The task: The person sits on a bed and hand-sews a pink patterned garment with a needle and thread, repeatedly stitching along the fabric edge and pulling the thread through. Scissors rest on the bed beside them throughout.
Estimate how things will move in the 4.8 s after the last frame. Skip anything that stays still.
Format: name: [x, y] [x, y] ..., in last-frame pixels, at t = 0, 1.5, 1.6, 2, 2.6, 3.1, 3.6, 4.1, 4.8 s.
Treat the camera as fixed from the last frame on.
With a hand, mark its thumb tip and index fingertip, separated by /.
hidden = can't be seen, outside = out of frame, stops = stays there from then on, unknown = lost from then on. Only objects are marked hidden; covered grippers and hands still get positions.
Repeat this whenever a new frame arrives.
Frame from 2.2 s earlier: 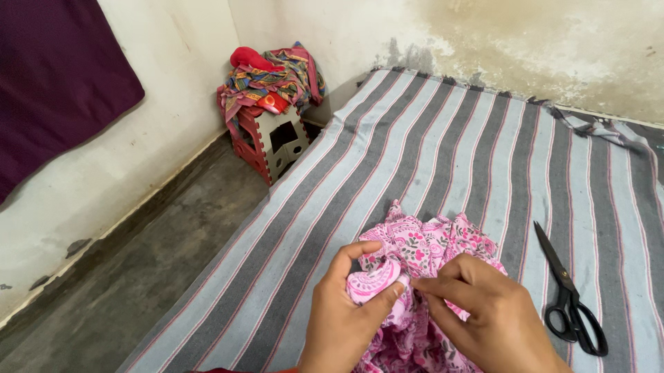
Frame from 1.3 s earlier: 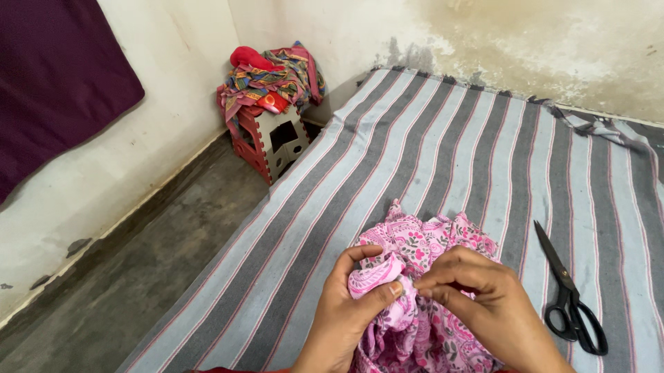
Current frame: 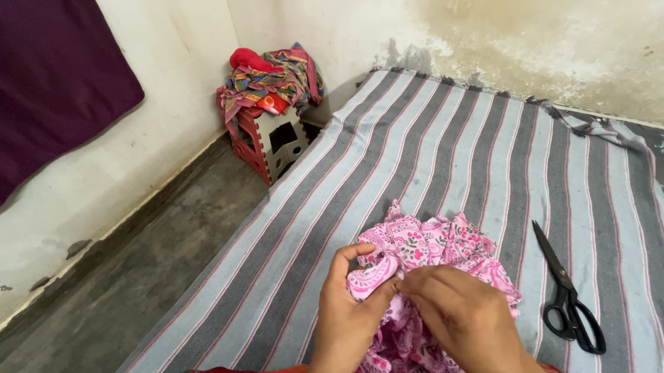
pink patterned garment: [410, 264] [419, 293] [418, 292] [416, 294] [432, 293] [407, 290] stops
left hand: [396, 280]/[375, 249] [324, 246]/[312, 227] [323, 245]/[311, 227] [313, 244]/[297, 229] [358, 255]/[354, 233] [374, 261]/[375, 246] [375, 260]/[372, 243] [393, 279]/[377, 241] [397, 286]/[381, 239]

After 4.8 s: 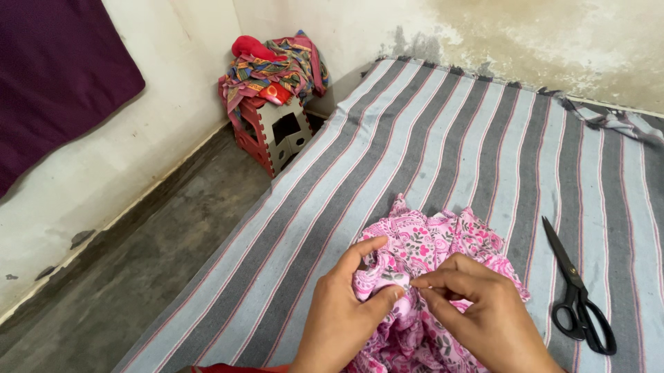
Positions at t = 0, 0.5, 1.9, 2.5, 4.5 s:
pink patterned garment: [413, 294] [413, 293] [409, 294] [406, 299] [429, 294]
left hand: [400, 291]/[385, 240] [400, 293]/[384, 247] [400, 287]/[379, 245] [396, 279]/[377, 246] [353, 248]/[337, 232]
right hand: [424, 298]/[415, 279] [430, 294]/[418, 285] [420, 288]/[419, 272] [412, 289]/[408, 279] unknown

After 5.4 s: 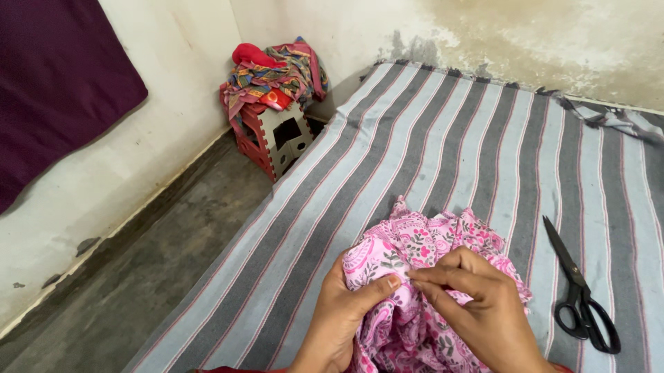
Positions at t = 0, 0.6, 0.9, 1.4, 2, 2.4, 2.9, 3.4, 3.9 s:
needle with white thread: [406, 274] [406, 276] [408, 278] [408, 285] [412, 287] [417, 292] [416, 288] [401, 291] hidden
left hand: [393, 279]/[382, 250] [395, 283]/[380, 245] [398, 286]/[378, 243] [403, 290]/[378, 242] [399, 292]/[380, 250] [401, 296]/[385, 256] [399, 291]/[382, 252] [397, 288]/[378, 250] [389, 277]/[368, 248]
right hand: [424, 291]/[413, 271] [426, 294]/[414, 274] [424, 296]/[412, 272] [430, 299]/[413, 282] [429, 290]/[419, 286] [432, 297]/[425, 291] [428, 293]/[425, 285] [414, 299]/[411, 286] [433, 280]/[429, 269]

